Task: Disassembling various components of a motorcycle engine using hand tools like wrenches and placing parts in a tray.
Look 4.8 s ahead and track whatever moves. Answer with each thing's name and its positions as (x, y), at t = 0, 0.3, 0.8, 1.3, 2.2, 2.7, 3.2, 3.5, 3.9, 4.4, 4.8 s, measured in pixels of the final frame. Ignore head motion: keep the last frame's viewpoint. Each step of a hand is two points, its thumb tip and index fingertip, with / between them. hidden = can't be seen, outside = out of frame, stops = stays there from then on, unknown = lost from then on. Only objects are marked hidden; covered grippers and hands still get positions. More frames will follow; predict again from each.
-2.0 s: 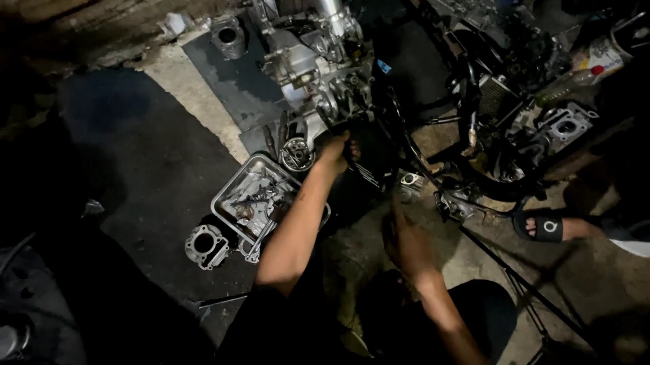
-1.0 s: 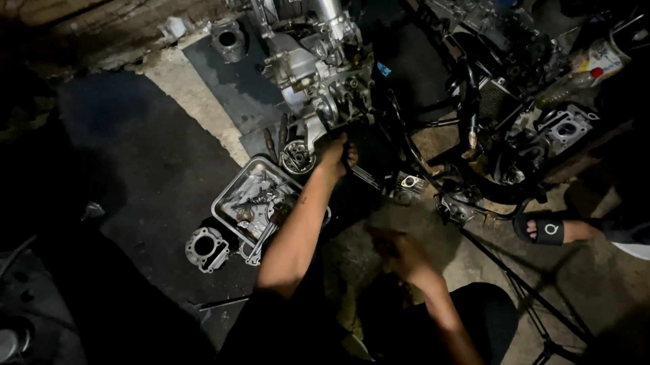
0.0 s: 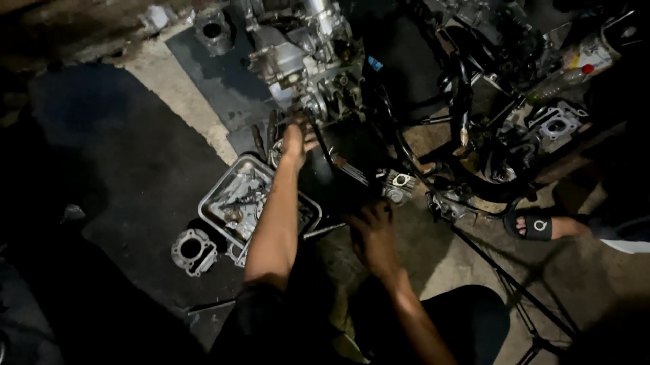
black T-handle socket wrench: (336, 170) (334, 171) (334, 169) (333, 192) (351, 246) (366, 230) (378, 227) (357, 177) (346, 156) stops
left hand: (299, 119)/(306, 120) (307, 116)/(306, 114) (304, 114)/(307, 117) (299, 125)/(300, 133) (292, 164)/(285, 162) (288, 168)/(289, 174) (309, 165)/(306, 179) (308, 119)/(304, 115) (315, 106)/(310, 99) stops
right hand: (353, 231)/(344, 219) (352, 225)/(342, 218) (359, 231)/(351, 224) (371, 250)/(354, 248) (399, 282)/(393, 267) (402, 271)/(399, 262) (409, 256)/(408, 261) (401, 228)/(403, 218) (369, 209)/(367, 204) (364, 199)/(360, 194) (360, 187)/(355, 179)

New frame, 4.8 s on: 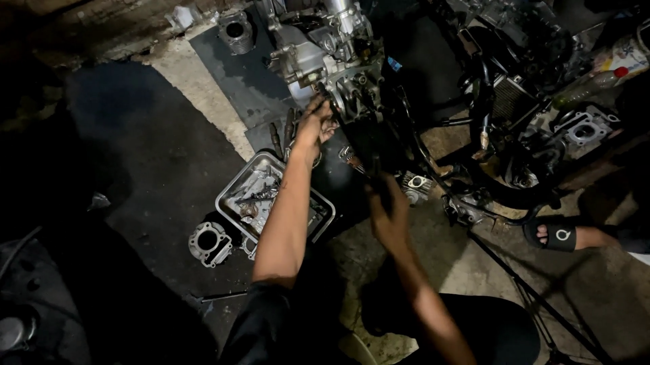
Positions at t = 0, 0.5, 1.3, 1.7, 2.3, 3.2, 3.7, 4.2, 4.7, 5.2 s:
black T-handle socket wrench: (357, 155) (359, 150) (367, 156) (367, 151) (371, 155) (372, 154) (368, 154) (370, 155) (367, 154) (370, 159)
left hand: (327, 102)/(322, 97) (371, 125)/(353, 126) (365, 122)/(359, 125) (362, 124)/(352, 124) (371, 117)/(353, 120) (363, 123)/(352, 124) (370, 117)/(362, 119) (369, 118)/(356, 119) stops
right hand: (372, 186)/(367, 178) (368, 174)/(369, 160) (413, 184)/(442, 161) (378, 179)/(386, 155) (408, 174)/(443, 160) (413, 168)/(421, 135) (390, 194)/(380, 155) (388, 173)/(418, 170) (407, 189)/(422, 171) (369, 235)/(358, 214)

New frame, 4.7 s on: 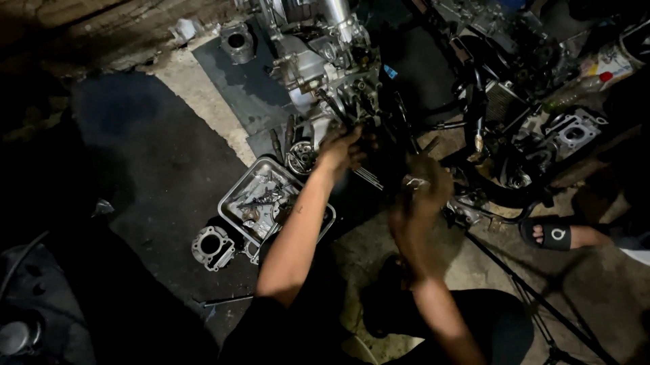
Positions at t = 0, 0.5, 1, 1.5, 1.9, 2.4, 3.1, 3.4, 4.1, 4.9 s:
black T-handle socket wrench: (367, 156) (370, 161) (369, 165) (369, 164) (369, 163) (363, 163) (366, 158) (360, 157) (354, 157) (352, 159)
left hand: (368, 126)/(354, 127) (371, 124)/(354, 127) (368, 126)/(355, 129) (370, 124)/(356, 128) (364, 128)/(360, 127) (357, 127)/(364, 128) (359, 117)/(375, 122) (314, 110)/(323, 110) (323, 101)/(321, 96) (312, 99)/(322, 103)
right hand: (405, 187)/(418, 169) (370, 234)/(359, 214) (395, 240)/(392, 228) (413, 207)/(417, 200) (403, 197)/(413, 200) (381, 204)/(399, 177) (390, 182)/(391, 181) (380, 192)/(380, 171) (370, 202)/(369, 180) (374, 214)/(372, 190)

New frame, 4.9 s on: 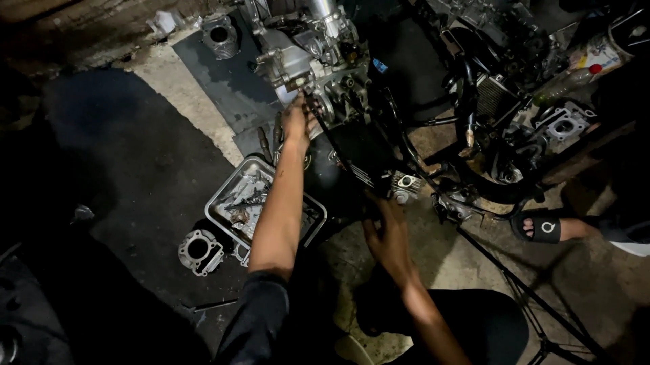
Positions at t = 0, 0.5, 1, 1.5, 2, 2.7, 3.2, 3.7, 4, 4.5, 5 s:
black T-handle socket wrench: (343, 159) (342, 157) (341, 158) (345, 158) (344, 159) (348, 158) (359, 177) (365, 178) (363, 187) (383, 193) (382, 196)
left hand: (299, 95)/(310, 100) (304, 87)/(311, 95) (303, 89)/(310, 92) (306, 87)/(312, 93) (295, 98)/(305, 96) (307, 92)/(314, 98) (290, 146)/(289, 155) (292, 161)/(289, 167) (312, 160)/(308, 166) (334, 141)/(325, 136) (346, 145)/(332, 134)
right hand: (368, 218)/(365, 193) (377, 216)/(370, 193) (378, 210)/(372, 192) (380, 211)/(372, 195) (383, 203)/(374, 190) (389, 204)/(380, 198) (396, 215)/(389, 214) (399, 215)/(393, 215) (398, 218)/(399, 212) (420, 236)/(421, 232) (412, 240)/(408, 226)

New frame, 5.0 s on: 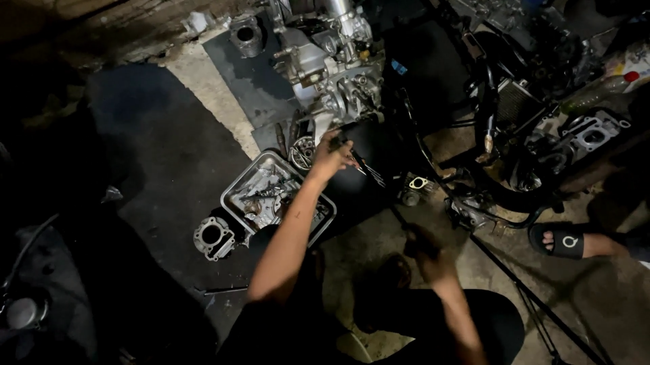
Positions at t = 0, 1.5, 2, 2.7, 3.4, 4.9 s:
left hand: (353, 143)/(341, 132) (278, 114)/(276, 118) (268, 96)/(268, 96) (267, 93)/(267, 91) (302, 64)/(305, 77) (338, 67)/(313, 93)
right hand: (410, 238)/(408, 226) (311, 202)/(314, 193) (298, 198)/(300, 191) (315, 188)/(314, 180) (363, 181)/(363, 186) (378, 60)/(371, 59)

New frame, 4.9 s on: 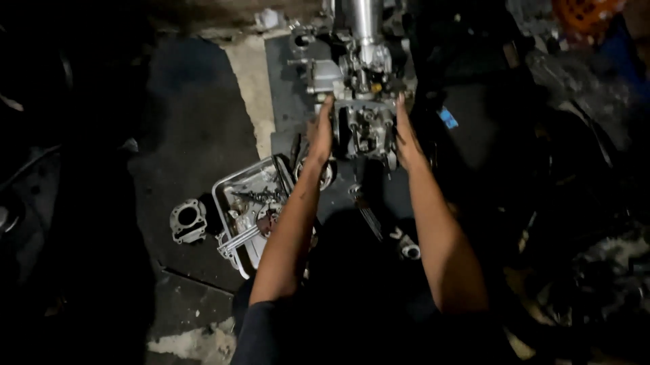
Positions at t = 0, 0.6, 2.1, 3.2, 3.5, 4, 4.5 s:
silver cylinder head with intake: (365, 127) (364, 127) (373, 149) stops
left hand: (335, 91)/(316, 112) (326, 92)/(324, 103) (344, 126)/(324, 124) (344, 124)/(328, 123) (345, 124)/(326, 122) (360, 153)/(320, 117) (362, 149)/(320, 117)
right hand: (398, 100)/(399, 97) (399, 95)/(401, 104) (414, 113)/(416, 109) (399, 102)/(402, 99) (395, 109)/(397, 106) (406, 117)/(402, 128) (385, 146)/(404, 115)

